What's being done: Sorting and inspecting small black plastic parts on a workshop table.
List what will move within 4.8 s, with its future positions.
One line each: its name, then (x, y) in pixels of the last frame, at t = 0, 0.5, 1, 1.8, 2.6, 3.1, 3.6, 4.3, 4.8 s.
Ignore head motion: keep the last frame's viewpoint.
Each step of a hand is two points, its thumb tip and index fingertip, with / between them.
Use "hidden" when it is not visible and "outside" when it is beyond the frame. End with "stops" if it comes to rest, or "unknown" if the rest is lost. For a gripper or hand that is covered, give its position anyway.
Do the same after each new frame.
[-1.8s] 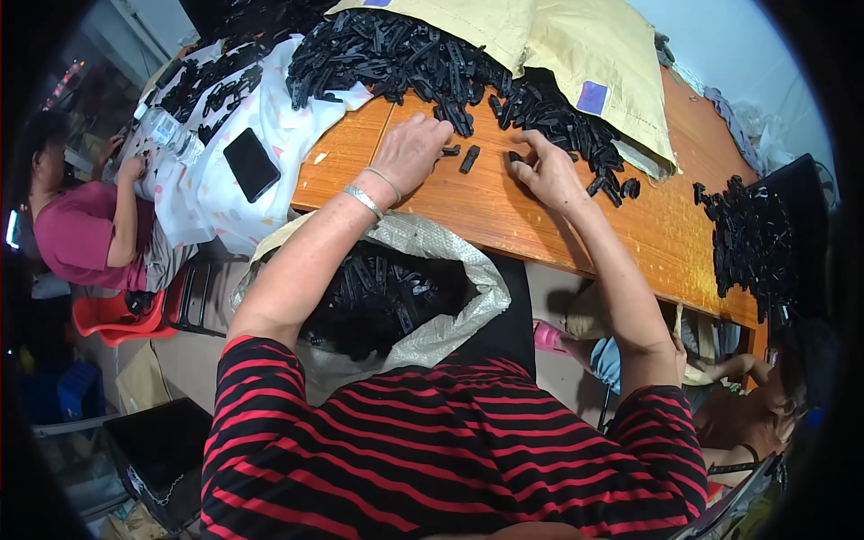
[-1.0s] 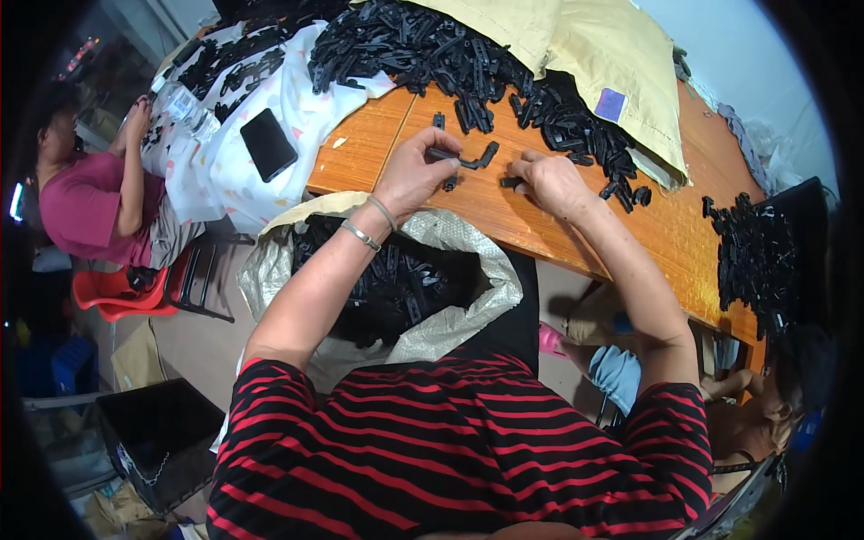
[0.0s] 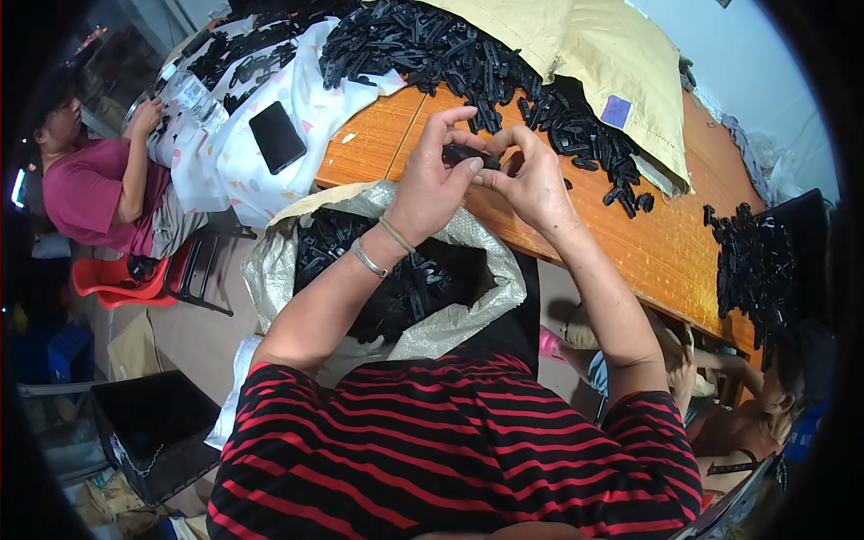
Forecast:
short black plastic part: hidden hidden hidden (493, 156) (483, 160) (481, 166) (483, 174) hidden hidden
left hand: (476, 167)/(471, 115) (471, 170)/(458, 105) (468, 176)/(466, 147) (448, 170)/(456, 161) (468, 166)/(469, 151) (467, 173)/(466, 153) (467, 182)/(470, 153) (384, 241)/(395, 221) (442, 138)/(441, 127)
right hand: (478, 167)/(488, 149) (473, 179)/(485, 162) (467, 187)/(484, 168) (508, 156)/(501, 150) (491, 167)/(488, 149) (488, 174)/(484, 157) (472, 189)/(485, 169) (466, 237)/(473, 215) (556, 191)/(555, 175)

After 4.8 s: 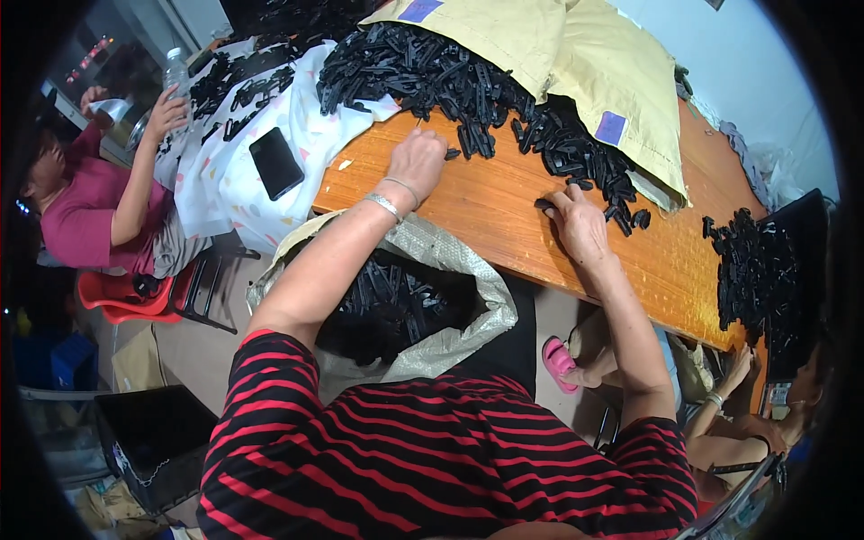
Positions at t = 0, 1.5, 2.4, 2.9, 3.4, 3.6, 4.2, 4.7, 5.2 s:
long black plastic part: (450, 154) (456, 187) (449, 188) (458, 190) (454, 195) (452, 196) (450, 202) hidden hidden
short black plastic part: (545, 205) (485, 180) (464, 198) (469, 198) (466, 202) (464, 202) (460, 209) hidden hidden
left hand: (440, 161)/(438, 150) (459, 190)/(457, 169) (459, 202)/(454, 164) (477, 213)/(457, 167) (478, 211)/(463, 175) (471, 209)/(461, 175) (466, 215)/(461, 190) (402, 224)/(407, 221) (456, 144)/(470, 140)
right hand: (553, 211)/(552, 196) (491, 192)/(490, 173) (470, 204)/(476, 190) (485, 208)/(487, 193) (487, 207)/(486, 192) (482, 210)/(484, 191) (458, 214)/(474, 197) (466, 231)/(473, 229) (526, 141)/(524, 137)

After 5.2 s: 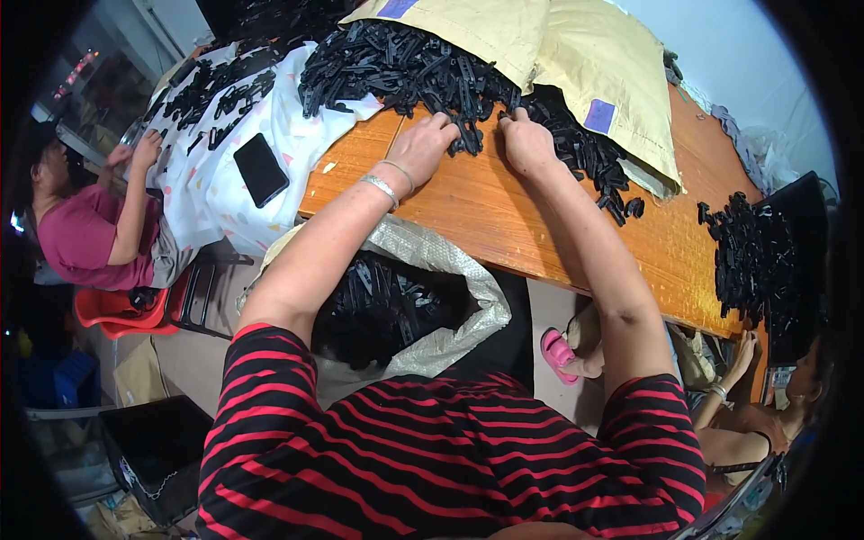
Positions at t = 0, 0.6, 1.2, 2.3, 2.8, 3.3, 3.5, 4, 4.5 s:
long black plastic part: hidden (442, 176) (441, 184) (453, 173) (443, 171) (443, 183) (420, 185) (370, 250) hidden
short black plastic part: (505, 116) (510, 168) (511, 173) (473, 172) (458, 178) (450, 184) (429, 191) (378, 257) hidden
left hand: (439, 141)/(452, 136) (428, 171)/(436, 164) (433, 177)/(428, 172) (455, 182)/(456, 163) (459, 191)/(448, 166) (452, 195)/(446, 174) (438, 199)/(431, 186) (381, 254)/(383, 246) (422, 189)/(426, 181)
right hand: (510, 133)/(508, 130) (515, 164)/(521, 158) (519, 177)/(520, 168) (476, 187)/(482, 176) (464, 192)/(471, 178) (444, 200)/(459, 178) (427, 206)/(443, 187) (379, 284)/(400, 259) (505, 126)/(505, 123)

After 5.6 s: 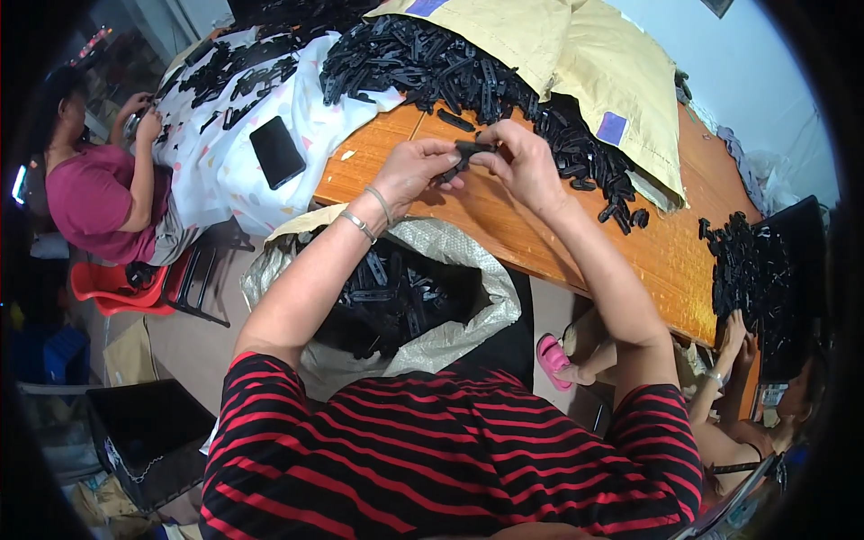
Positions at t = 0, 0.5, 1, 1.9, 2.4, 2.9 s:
long black plastic part: (452, 170) (452, 163) (437, 160) (440, 172) (437, 180) (426, 176)
short black plastic part: (474, 147) (473, 150) (465, 156) (468, 169) (461, 180) (455, 179)
left hand: (453, 155)/(460, 157) (457, 181)/(455, 142) (448, 168)/(445, 147) (453, 181)/(454, 162) (450, 185)/(454, 166) (440, 185)/(439, 160)
right hand: (478, 158)/(489, 142) (472, 162)/(480, 147) (469, 171)/(472, 162) (467, 174)/(468, 159) (453, 196)/(466, 176) (444, 196)/(460, 181)

